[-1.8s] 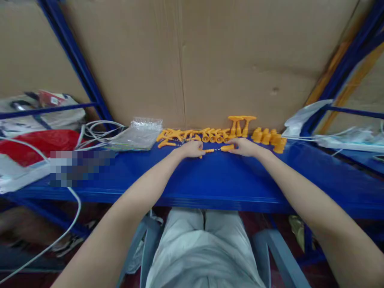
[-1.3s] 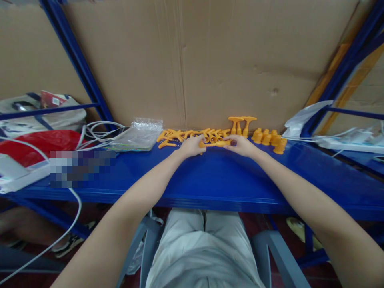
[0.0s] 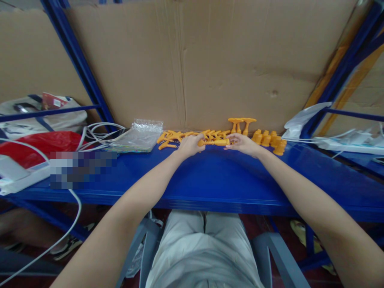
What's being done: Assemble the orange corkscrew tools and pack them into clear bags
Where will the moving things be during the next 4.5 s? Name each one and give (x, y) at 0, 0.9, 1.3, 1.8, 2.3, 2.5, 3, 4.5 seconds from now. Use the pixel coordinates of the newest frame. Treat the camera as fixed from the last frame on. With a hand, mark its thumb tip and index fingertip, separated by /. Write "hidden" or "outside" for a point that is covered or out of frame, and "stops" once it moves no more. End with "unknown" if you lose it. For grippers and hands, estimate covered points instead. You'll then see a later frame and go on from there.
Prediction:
right hand: (224, 147)/(225, 139) (223, 142)/(223, 143) (224, 138)/(229, 145) (227, 133)/(225, 146) (225, 144)/(223, 137) stops

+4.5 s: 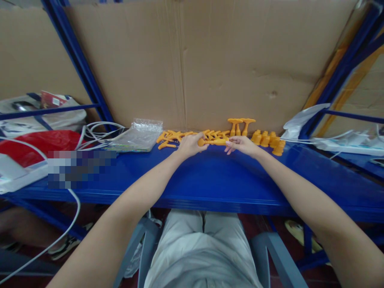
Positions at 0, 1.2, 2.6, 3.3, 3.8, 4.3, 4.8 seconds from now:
orange T-handle corkscrew: (205, 142) (205, 143) (204, 142) (206, 143) (205, 141) (206, 142) (219, 126)
orange corkscrew sleeve: (221, 142) (222, 143) (220, 142) (221, 141) (222, 140) (223, 141) (234, 129)
orange T-handle corkscrew: (166, 145) (166, 145) (166, 145) (168, 146) (186, 148) (188, 150) (188, 150)
left hand: (206, 144)/(203, 138) (207, 145)/(204, 139) (205, 146)/(203, 138) (185, 149)/(189, 146) (196, 151)/(200, 149) (200, 152)/(201, 152) (200, 152)/(206, 153)
right hand: (222, 143)/(224, 144) (223, 135)/(223, 150) (221, 147)/(220, 141) (222, 145)/(222, 138) (223, 144)/(223, 136) (225, 145)/(224, 138) (232, 133)/(232, 125)

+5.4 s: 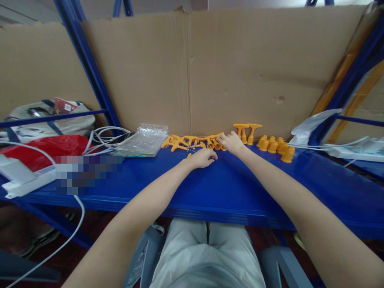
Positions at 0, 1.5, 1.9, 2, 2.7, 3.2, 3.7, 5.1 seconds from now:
orange T-handle corkscrew: (193, 158) (208, 159) (210, 159) (210, 159) (210, 154) stops
orange corkscrew sleeve: hidden hidden (264, 151) (254, 150) (243, 150) (233, 152) (231, 151) (228, 148)
left hand: (211, 160)/(217, 161) (207, 156)/(202, 157) (210, 160)/(208, 162) (210, 160)/(208, 162) (210, 156)/(208, 154) stops
right hand: (222, 140)/(218, 139) (279, 147)/(280, 145) (265, 145)/(261, 145) (257, 146)/(252, 145) (239, 155)/(240, 153) (236, 155)/(233, 150) (233, 154)/(230, 149) (229, 150)/(226, 145)

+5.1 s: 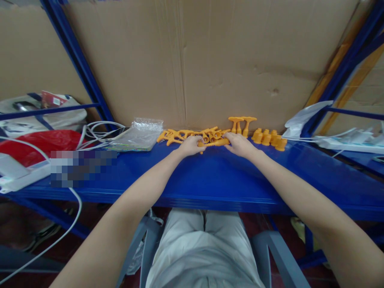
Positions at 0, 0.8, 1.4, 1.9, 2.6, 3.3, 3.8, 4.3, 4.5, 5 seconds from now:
orange T-handle corkscrew: (204, 146) (206, 142) (206, 141) (206, 141) (206, 141) (206, 141) (206, 142) (231, 119) (234, 125) hidden
orange corkscrew sleeve: (223, 142) (223, 141) (224, 140) (224, 139) (224, 139) (224, 139) (223, 141) (246, 123) (247, 130) (232, 136)
left hand: (205, 147)/(203, 145) (204, 145)/(205, 141) (205, 143)/(205, 140) (205, 143)/(205, 139) (205, 143)/(205, 139) (205, 144)/(205, 140) (205, 144)/(205, 140) (191, 139)/(191, 130) (187, 144)/(185, 137) (185, 145)/(186, 140)
right hand: (224, 143)/(221, 139) (224, 140)/(227, 141) (227, 131)/(226, 142) (225, 132)/(228, 143) (225, 132)/(228, 145) (224, 133)/(228, 144) (224, 137)/(226, 141) (241, 125)/(246, 122) (243, 132)/(245, 125) (233, 138)/(226, 133)

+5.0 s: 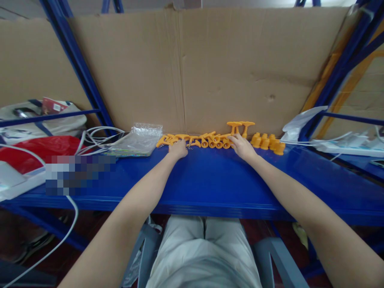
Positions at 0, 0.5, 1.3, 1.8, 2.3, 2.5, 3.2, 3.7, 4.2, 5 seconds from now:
orange T-handle corkscrew: (179, 146) (181, 149) (192, 152) (192, 152) (193, 152) (193, 152) (192, 152) (195, 153) (199, 153) (200, 153)
orange corkscrew sleeve: (280, 149) (280, 149) (280, 149) (278, 148) (266, 145) (257, 143) (251, 146) (243, 148) (235, 149) (222, 151)
left hand: (184, 149)/(186, 145) (185, 151)/(189, 150) (198, 154)/(202, 154) (198, 153)/(203, 154) (198, 153)/(202, 154) (198, 153)/(203, 154) (199, 153)/(201, 153) (191, 156)/(194, 156) (196, 155)/(195, 157) (197, 155)/(198, 155)
right hand: (232, 143)/(225, 137) (232, 145)/(227, 136) (241, 142)/(242, 126) (263, 148)/(275, 138) (261, 147)/(272, 136) (254, 144)/(262, 135) (245, 149)/(248, 145) (239, 152)/(240, 148) unknown

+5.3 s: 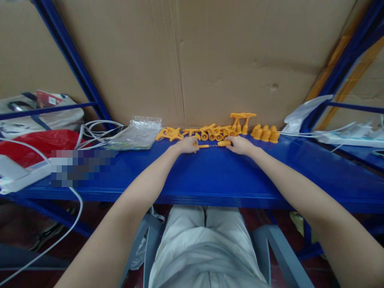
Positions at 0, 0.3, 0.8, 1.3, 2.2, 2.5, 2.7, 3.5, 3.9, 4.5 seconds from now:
orange T-handle corkscrew: (199, 146) (198, 146) (200, 142) (201, 141) stops
orange corkscrew sleeve: (224, 143) (225, 143) (218, 142) (219, 140) stops
left hand: (196, 148)/(196, 148) (196, 148)/(197, 148) (198, 146)/(199, 142) (199, 145)/(200, 140) (200, 143)/(201, 136) stops
right hand: (227, 146)/(224, 141) (228, 146)/(224, 141) (219, 145)/(217, 138) (220, 143)/(217, 136) (218, 137)/(223, 141) (221, 135)/(221, 142) (221, 138)/(222, 139) stops

